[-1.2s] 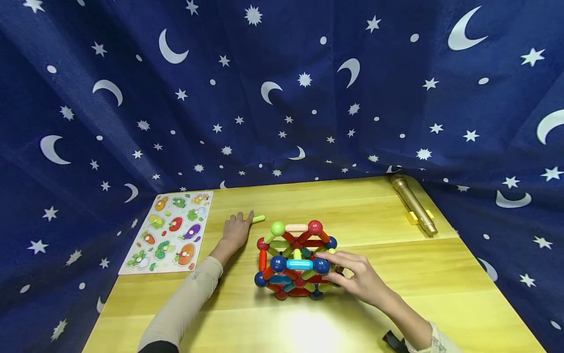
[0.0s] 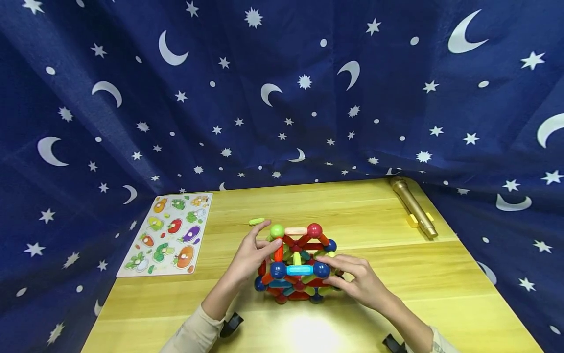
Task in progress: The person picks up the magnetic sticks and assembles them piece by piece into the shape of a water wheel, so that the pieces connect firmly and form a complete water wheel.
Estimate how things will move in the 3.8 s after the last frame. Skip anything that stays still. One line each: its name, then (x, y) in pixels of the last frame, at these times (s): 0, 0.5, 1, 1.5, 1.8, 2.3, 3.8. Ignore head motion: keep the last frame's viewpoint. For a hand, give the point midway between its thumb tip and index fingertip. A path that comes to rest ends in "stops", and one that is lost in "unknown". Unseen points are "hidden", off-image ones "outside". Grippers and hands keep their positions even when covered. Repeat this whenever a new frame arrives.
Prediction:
light green magnetic stick: (256, 222) (256, 222) (255, 216) (303, 235) (316, 246) stops
left hand: (282, 232) (261, 211) (260, 217) (314, 231) (330, 243) (327, 234) unknown

